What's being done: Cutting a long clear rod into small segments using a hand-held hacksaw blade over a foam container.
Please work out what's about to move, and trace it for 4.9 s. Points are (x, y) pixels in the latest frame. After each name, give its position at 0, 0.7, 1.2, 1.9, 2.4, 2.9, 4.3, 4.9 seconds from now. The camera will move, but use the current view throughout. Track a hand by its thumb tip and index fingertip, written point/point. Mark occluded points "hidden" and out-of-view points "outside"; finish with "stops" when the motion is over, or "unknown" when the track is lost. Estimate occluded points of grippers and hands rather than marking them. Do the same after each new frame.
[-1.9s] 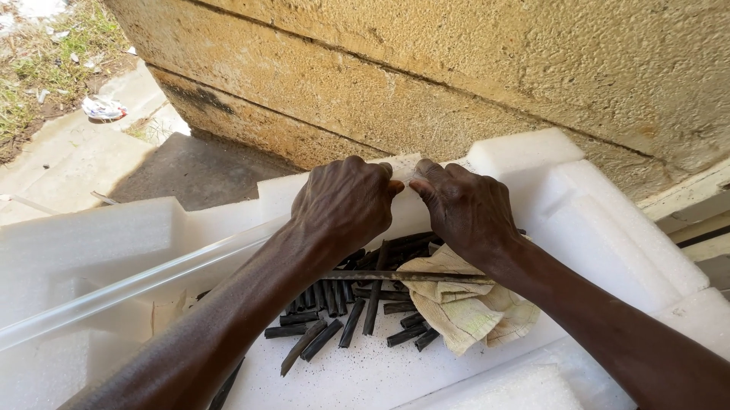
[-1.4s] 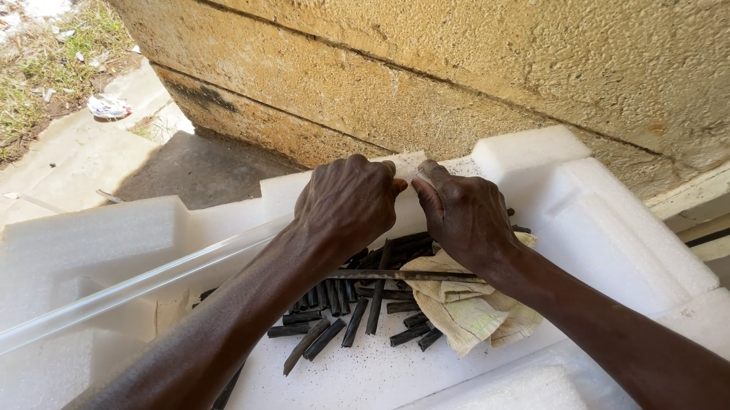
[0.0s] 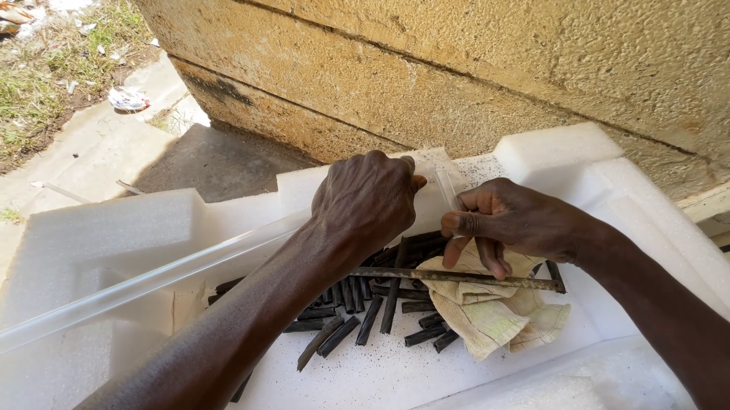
long clear rod: (196, 262) (199, 259) (205, 259) (207, 258) (204, 255) (192, 258) (161, 279) (156, 281)
short clear rod segment: (449, 198) (458, 190) (454, 164) (432, 199) (457, 164) (452, 170) (450, 188) (453, 186)
left hand: (415, 179)/(395, 192) (419, 178)/(402, 180) (416, 183)/(403, 179) (417, 177)/(403, 173) (416, 179)/(402, 180) (416, 172)/(398, 187) (422, 172)/(392, 199) (425, 171)/(393, 198)
right hand: (442, 224)/(460, 241) (467, 202)/(467, 226) (473, 148)/(472, 163) (415, 224)/(414, 250) (478, 152)/(479, 179) (458, 173)/(454, 216) (440, 216)/(451, 233) (458, 217)/(461, 223)

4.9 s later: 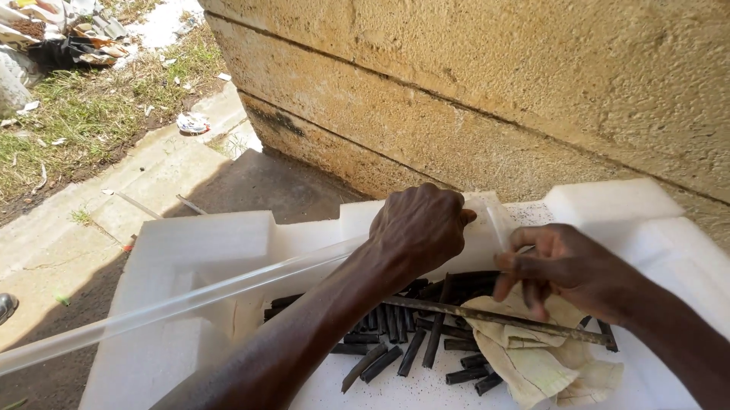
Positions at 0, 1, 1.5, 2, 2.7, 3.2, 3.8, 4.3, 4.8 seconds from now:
long clear rod: (226, 288) (247, 281) (248, 281) (243, 282) (252, 279) (256, 274) (259, 273) stops
short clear rod segment: (498, 229) (508, 217) (500, 226) (507, 212) (492, 234) (513, 210) (495, 231) (509, 213) (494, 233)
left hand: (471, 213)/(441, 235) (470, 214)/(438, 236) (470, 213)/(444, 226) (470, 215)/(443, 237) (467, 216)/(447, 229) (467, 221)/(451, 220) stops
right hand: (503, 259)/(504, 265) (527, 218)/(523, 227) (498, 249)/(504, 251) (530, 207)/(529, 216) (480, 257)/(472, 275) (532, 201)/(529, 218) (489, 255)/(483, 273) (524, 204)/(525, 227) (482, 249)/(481, 270)

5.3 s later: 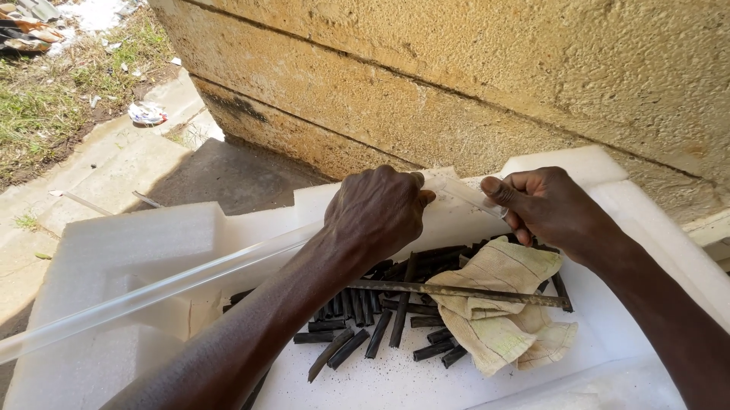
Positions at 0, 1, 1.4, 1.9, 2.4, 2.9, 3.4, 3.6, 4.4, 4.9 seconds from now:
long clear rod: (208, 271) (208, 270) (205, 275) (202, 275) (234, 259) (231, 261) stops
short clear rod segment: (473, 198) (479, 207) (421, 271) stops
hacksaw blade: (452, 292) (452, 292) (452, 292) (452, 292) (452, 292) (452, 292) (434, 300) (434, 304) (503, 268) (631, 178)
pale yellow cloth: (497, 304) (497, 304) (497, 304) (497, 304) (497, 304) (497, 304) (497, 334) (497, 348) (581, 333) (663, 303)
left hand: (428, 192)/(400, 214) (428, 193)/(397, 217) (429, 198)/(412, 202) (420, 209)/(410, 212) (419, 195)/(395, 213) (422, 195)/(398, 214) (421, 195)/(397, 214) (422, 195)/(400, 212) (423, 193)/(395, 212) (414, 188)/(411, 188)
right hand: (485, 183)/(488, 214) (491, 188)/(492, 204) (468, 188)/(464, 194) (429, 190)/(419, 174) (506, 158)/(504, 148) (483, 244)/(504, 261) (495, 329)/(487, 285) (486, 348)/(468, 280) (583, 313)/(552, 269) (670, 266)/(651, 255)

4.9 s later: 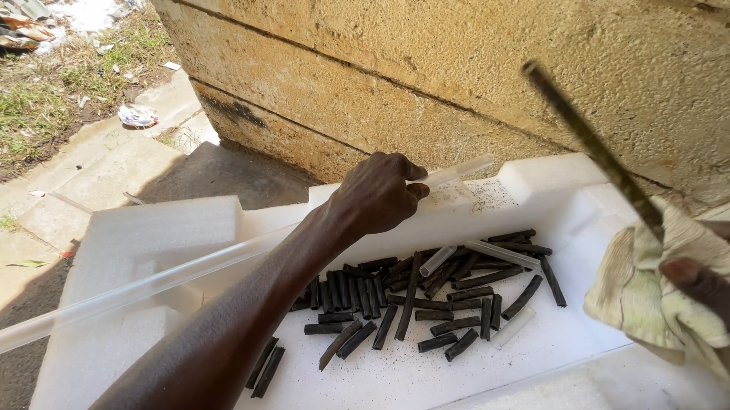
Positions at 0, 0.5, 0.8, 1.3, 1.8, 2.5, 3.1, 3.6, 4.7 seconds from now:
long clear rod: (242, 251) (245, 254) (245, 262) (250, 263) (251, 256) (255, 268) (268, 264) (269, 258) (272, 266)
hacksaw blade: (622, 180) (449, 166) (449, 171) (446, 178) (456, 183) (431, 166) (450, 182) (437, 167) (465, 199)
pale yellow cloth: (652, 287) (492, 256) (482, 260) (491, 273) (503, 276) (472, 256) (492, 274) (469, 259) (503, 282)
left hand: (422, 189)/(418, 189) (399, 203)/(400, 207) (408, 195)/(420, 192) (403, 204)/(401, 219) (403, 196)/(404, 220) (407, 214)/(411, 210) (410, 220)/(412, 219) (404, 214)/(408, 211) (416, 197)/(406, 220)
right hand: (655, 260)/(637, 251) (485, 223)/(476, 172) (477, 227)/(472, 180) (479, 240)/(472, 190) (496, 242)/(497, 225) (460, 212)/(469, 204) (481, 231)/(492, 221) (461, 213)/(470, 205) (499, 243)/(502, 235)

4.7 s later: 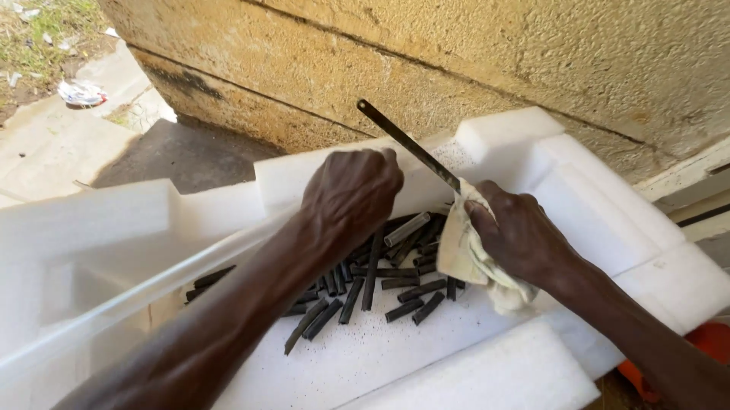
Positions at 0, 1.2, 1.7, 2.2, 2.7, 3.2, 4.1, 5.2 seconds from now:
long clear rod: (222, 251) (208, 251) (206, 222) (209, 232) (219, 227) (210, 226) stops
hacksaw blade: (431, 163) (398, 140) (394, 130) (395, 136) (417, 153) (439, 166) (397, 138) (431, 156)
pale yellow cloth: (473, 248) (452, 231) (434, 228) (438, 223) (470, 249) (502, 266) (440, 225) (495, 252)
left hand: (379, 163)/(370, 190) (366, 185)/(368, 188) (359, 173)/(356, 176) (364, 179)/(364, 179) (361, 175)/(362, 183) (366, 162)/(366, 188) (356, 177)/(358, 184) (374, 167)/(373, 193)
right hand: (469, 208)/(472, 198) (436, 184)/(447, 177) (430, 183)/(439, 181) (435, 176)/(446, 169) (459, 204)/(463, 193) (504, 225)/(490, 214) (434, 185)/(441, 175) (470, 201)/(480, 189)

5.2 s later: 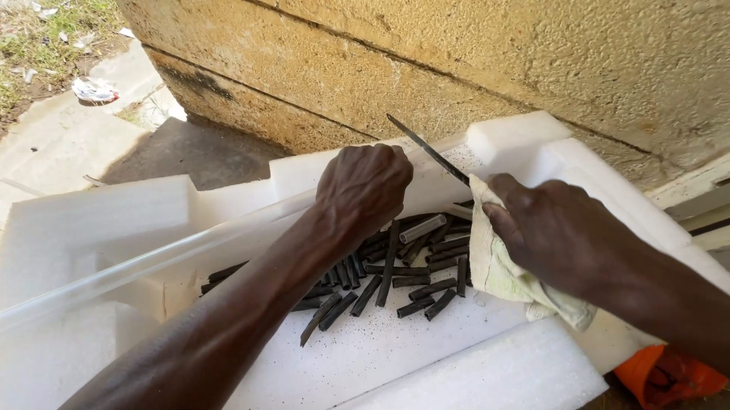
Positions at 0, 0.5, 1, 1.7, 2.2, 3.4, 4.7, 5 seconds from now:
long clear rod: (228, 229) (232, 223) (226, 237) (222, 239) (228, 250) (223, 251) (211, 229) (210, 218)
hacksaw blade: (446, 164) (451, 172) (420, 146) (426, 155) (416, 154) (445, 168) (410, 146) (442, 161)
pale yellow cloth: (508, 260) (504, 268) (457, 241) (466, 246) (442, 246) (513, 259) (456, 242) (516, 253)
left hand: (389, 172)/(387, 198) (381, 181)/(381, 185) (377, 187)/(377, 192) (380, 195)/(378, 193) (376, 188)/(372, 195) (389, 195)/(387, 200) (381, 178)/(369, 185) (380, 161)/(369, 185)
right hand: (484, 209)/(493, 198) (450, 197)/(454, 185) (460, 204)/(464, 191) (461, 213)/(466, 203) (462, 208)/(465, 192) (466, 180)/(475, 174) (444, 193)/(451, 181) (489, 199)/(487, 175)

